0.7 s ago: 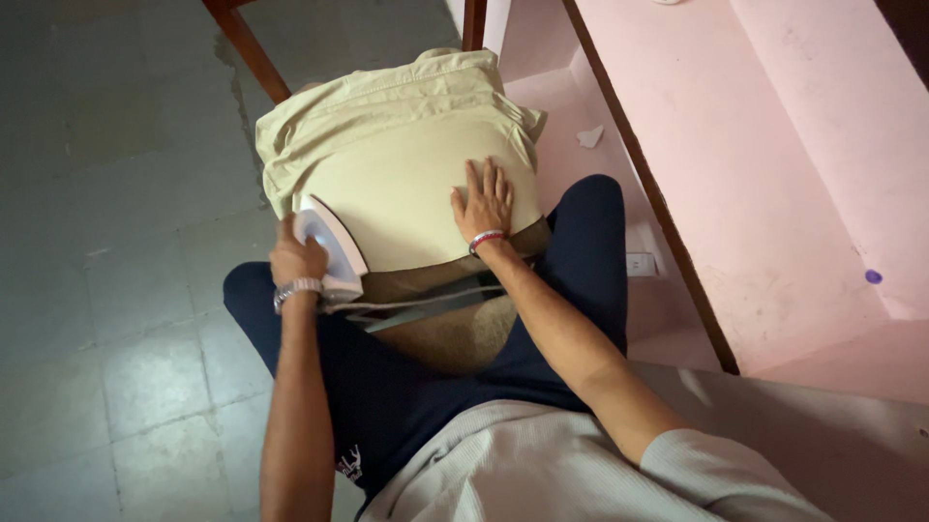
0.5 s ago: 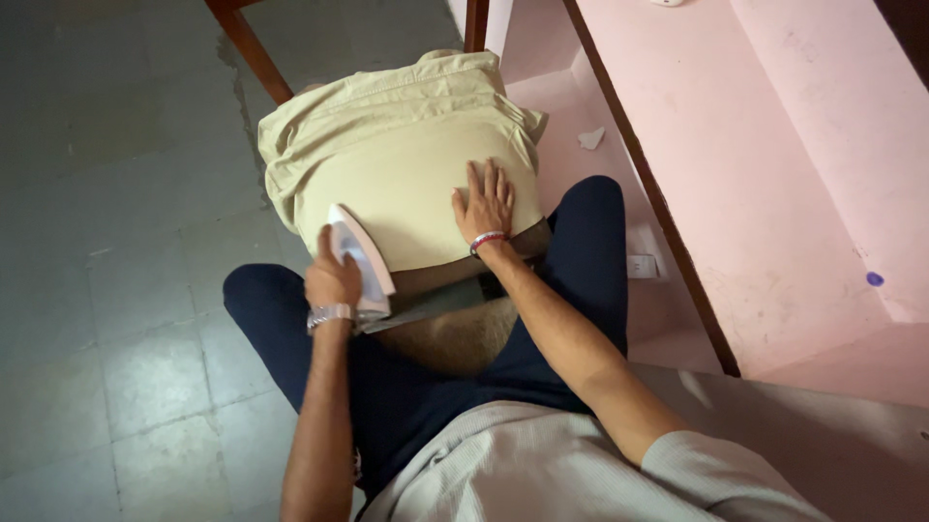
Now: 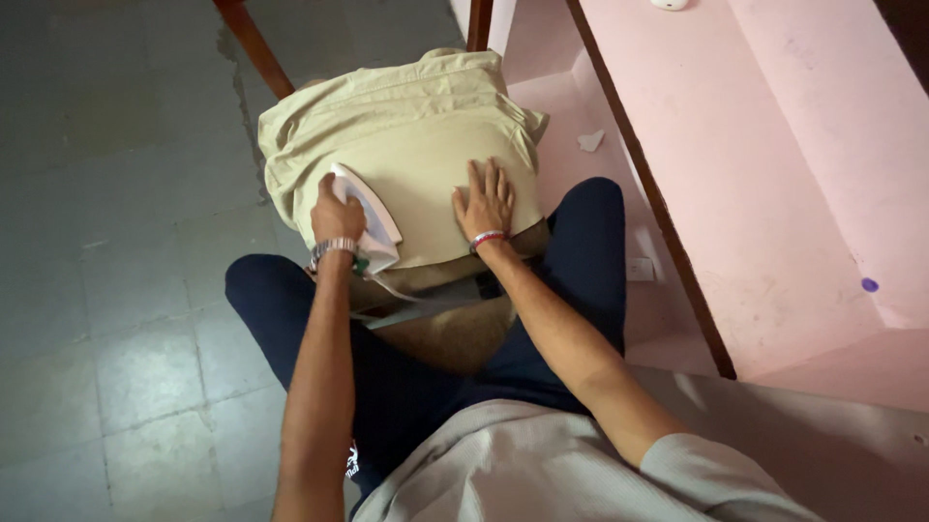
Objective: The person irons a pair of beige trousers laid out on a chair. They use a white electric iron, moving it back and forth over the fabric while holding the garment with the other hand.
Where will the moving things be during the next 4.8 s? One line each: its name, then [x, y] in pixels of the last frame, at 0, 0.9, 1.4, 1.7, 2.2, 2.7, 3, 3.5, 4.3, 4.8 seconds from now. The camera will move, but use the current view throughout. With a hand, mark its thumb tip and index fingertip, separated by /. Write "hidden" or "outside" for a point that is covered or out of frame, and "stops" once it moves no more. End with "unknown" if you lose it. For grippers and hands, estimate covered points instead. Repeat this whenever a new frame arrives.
white electric iron: [366, 218] [361, 258] [339, 223] [353, 251] [363, 243] [345, 220] [362, 241] [347, 227] [383, 247] [354, 211]
left hand: [349, 198]/[329, 173] [345, 243]/[325, 216] [315, 206]/[293, 179] [335, 238]/[310, 215] [347, 230]/[325, 204] [322, 202]/[301, 179] [344, 230]/[323, 203] [324, 207]/[304, 186] [374, 234]/[355, 205] [333, 193]/[315, 170]

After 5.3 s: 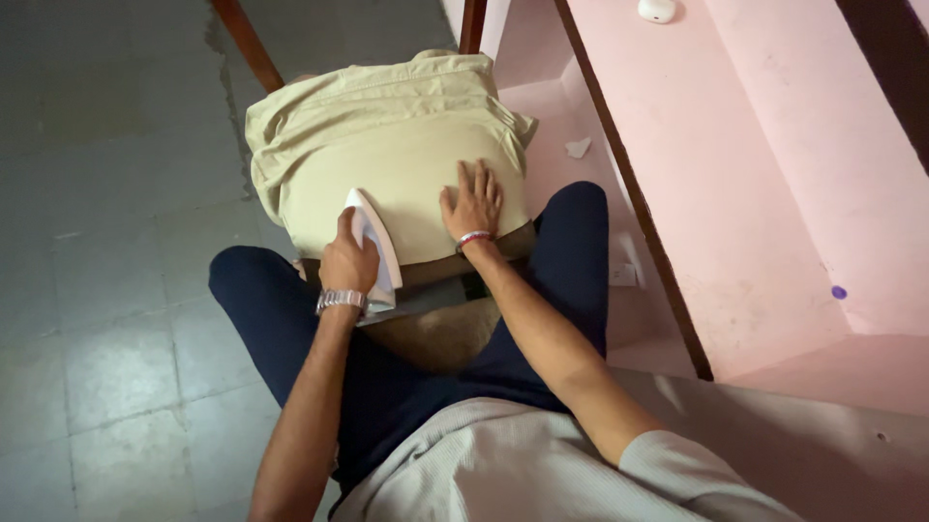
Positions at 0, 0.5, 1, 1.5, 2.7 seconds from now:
white electric iron: [373, 248] [356, 211] [314, 236] [394, 232] [317, 225]
left hand: [365, 237]/[349, 206] [335, 192]/[316, 167] [288, 219]/[269, 197] [402, 225]/[393, 190] [294, 205]/[282, 183]

